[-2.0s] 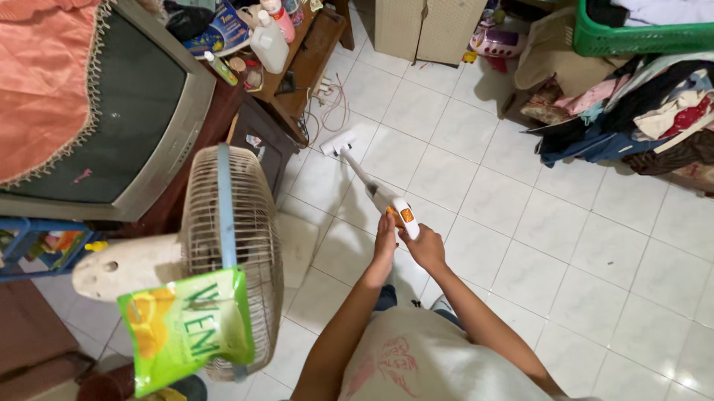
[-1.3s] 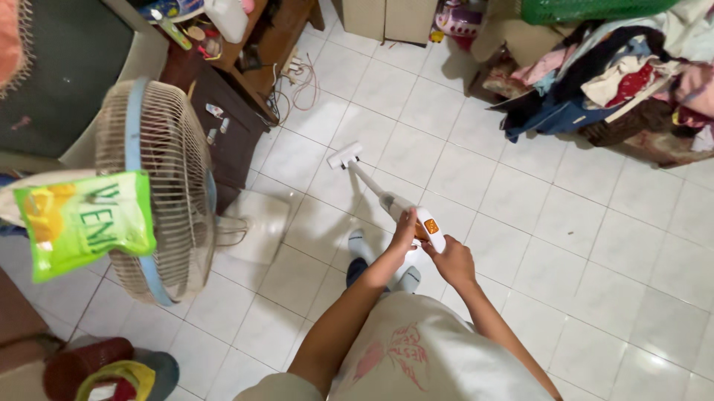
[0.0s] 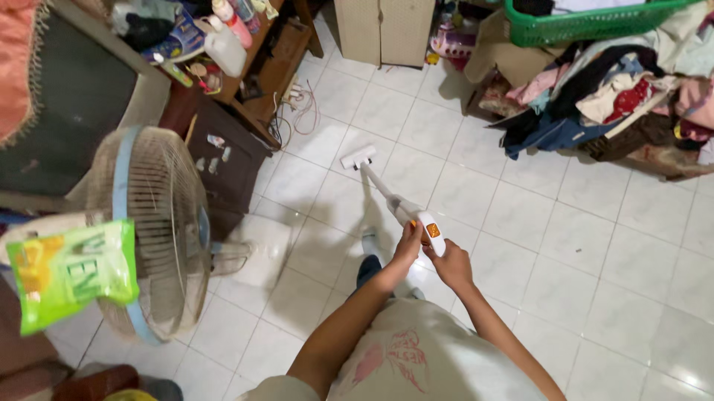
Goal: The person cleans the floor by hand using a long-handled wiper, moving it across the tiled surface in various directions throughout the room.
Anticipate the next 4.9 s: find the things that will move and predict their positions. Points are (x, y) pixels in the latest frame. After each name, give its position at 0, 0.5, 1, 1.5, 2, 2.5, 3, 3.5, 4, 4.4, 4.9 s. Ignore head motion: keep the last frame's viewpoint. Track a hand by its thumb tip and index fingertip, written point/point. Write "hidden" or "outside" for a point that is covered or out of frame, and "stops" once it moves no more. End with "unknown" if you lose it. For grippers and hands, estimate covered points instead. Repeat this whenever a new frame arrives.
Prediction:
white and orange stick vacuum cleaner: (400, 207) (365, 152) (358, 139) (386, 161) (424, 187) (430, 190) (391, 145) (345, 84) (330, 53) (345, 75) (371, 119)
left hand: (418, 223)/(418, 225) (381, 167)/(379, 170) (370, 158)/(373, 164) (401, 168)/(397, 176) (444, 186)/(441, 195) (447, 191)/(443, 195) (406, 158)/(411, 166) (366, 106)/(364, 113) (347, 78)/(349, 93) (357, 98)/(371, 112) (386, 125)/(387, 137)
right hand: (424, 248)/(438, 252) (381, 185)/(394, 188) (372, 168)/(383, 176) (409, 195)/(421, 204) (457, 224)/(464, 229) (463, 230)/(470, 229) (415, 179)/(424, 179) (365, 112)/(374, 117) (345, 77)/(358, 85) (359, 101)/(372, 107) (386, 152)/(398, 160)

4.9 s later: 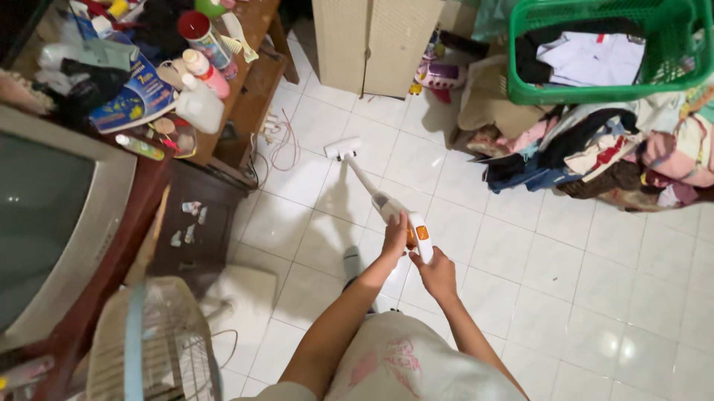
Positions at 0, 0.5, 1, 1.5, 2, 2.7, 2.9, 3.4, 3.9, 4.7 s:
white and orange stick vacuum cleaner: (386, 206) (427, 276) (433, 289) (414, 222) (403, 155) (415, 182) (425, 209) (457, 280) (462, 287) (451, 185)
left hand: (403, 212)/(399, 216) (446, 282)/(439, 280) (449, 300)/(442, 293) (430, 243)/(427, 238) (415, 192)/(399, 194) (424, 208)/(411, 210) (437, 228)/(424, 226) (477, 299)/(452, 285) (477, 306)/(453, 291) (455, 216)/(434, 215)
right hand: (411, 253)/(422, 258) (452, 334)/(462, 337) (453, 351)/(460, 354) (428, 272)/(437, 276) (415, 194)/(423, 201) (430, 227)/(438, 232) (443, 262)/(450, 266) (474, 342)/(481, 350) (473, 349)/(478, 354) (454, 232)/(456, 237)

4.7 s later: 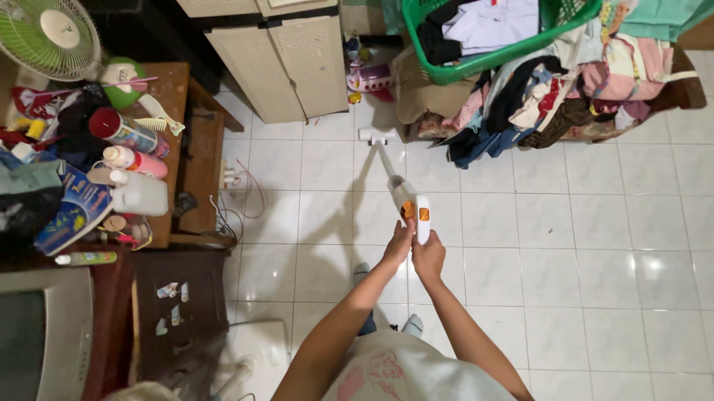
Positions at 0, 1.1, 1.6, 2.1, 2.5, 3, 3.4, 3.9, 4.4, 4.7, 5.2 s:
white and orange stick vacuum cleaner: (399, 189) (389, 189) (412, 264) (416, 311) (396, 347) (401, 399) outside outside outside outside (513, 374)
left hand: (412, 218)/(397, 220) (393, 227)/(398, 235) (420, 277)/(412, 272) (422, 327)/(413, 316) (394, 364)/(386, 349) outside/(404, 383) outside outside outside outside (525, 395)/(502, 369)
right hand: (414, 234)/(420, 238) (396, 234)/(402, 239) (434, 327)/(438, 325) (436, 386)/(440, 379) outside outside outside outside outside outside outside

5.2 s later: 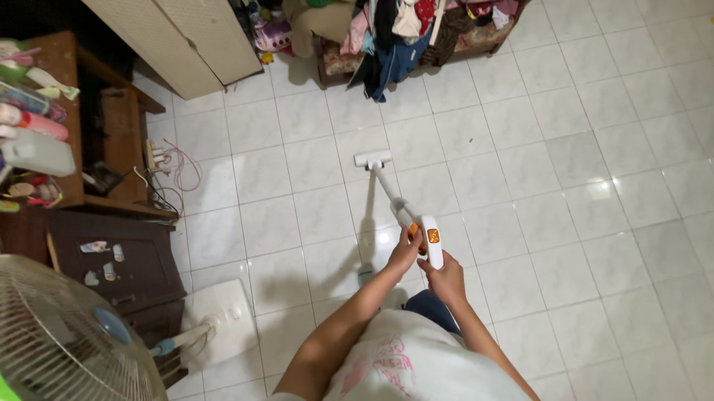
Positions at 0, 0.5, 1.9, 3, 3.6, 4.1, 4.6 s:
white and orange stick vacuum cleaner: (402, 212) (395, 167) (375, 103) (394, 223) (455, 280) (445, 288) (397, 270)
left hand: (420, 232)/(407, 225) (409, 191)/(406, 191) (386, 161)/(379, 169) (403, 224)/(399, 225) (454, 266)/(449, 265) (449, 277)/(445, 274) (412, 270)/(399, 269)
right hand: (420, 260)/(426, 261) (413, 207)/(417, 207) (392, 125)/(399, 132) (428, 259)/(436, 258) (522, 321)/(526, 315) (514, 331)/(513, 321) (449, 305)/(450, 298)

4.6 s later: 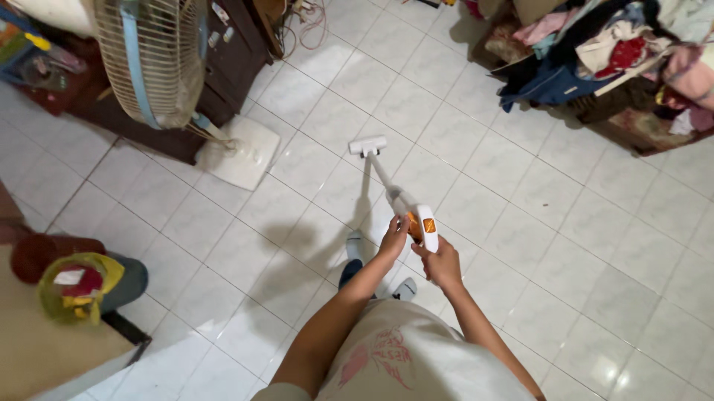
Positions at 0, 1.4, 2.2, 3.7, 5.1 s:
white and orange stick vacuum cleaner: (398, 199) (402, 202) (400, 274) (311, 190) (433, 316)
left hand: (407, 216)/(398, 213) (402, 213)/(398, 213) (411, 255)/(400, 253) (321, 206)/(322, 207) (454, 329)/(439, 314)
right hand: (413, 246)/(418, 246) (418, 243)/(428, 245) (444, 336)/(452, 331) (318, 224)/(334, 234) (452, 395)/outside

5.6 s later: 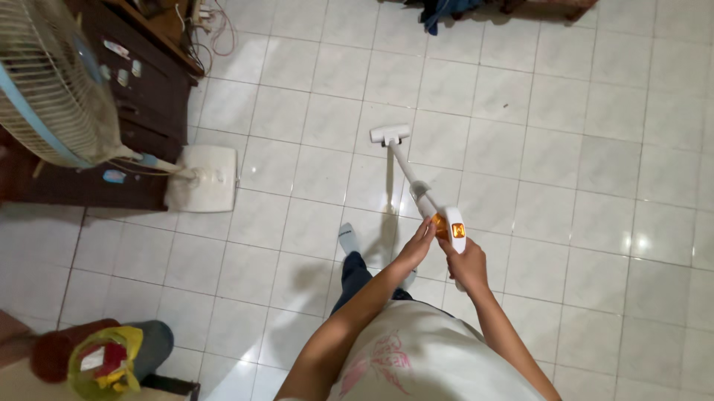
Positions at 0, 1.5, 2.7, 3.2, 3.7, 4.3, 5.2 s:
white and orange stick vacuum cleaner: (423, 197) (426, 207) (387, 157) (375, 153) (384, 130) (409, 38) outside
left hand: (432, 225)/(428, 218) (426, 222)/(422, 221) (376, 189)/(379, 191) (369, 177)/(376, 181) (377, 162)/(385, 167) (416, 91)/(417, 91) (419, 44)/(410, 47)
right hand: (441, 241)/(447, 253) (437, 249)/(443, 261) (388, 191)/(394, 204) (372, 197)/(385, 202) (382, 173)/(391, 172) (413, 74)/(418, 75) outside

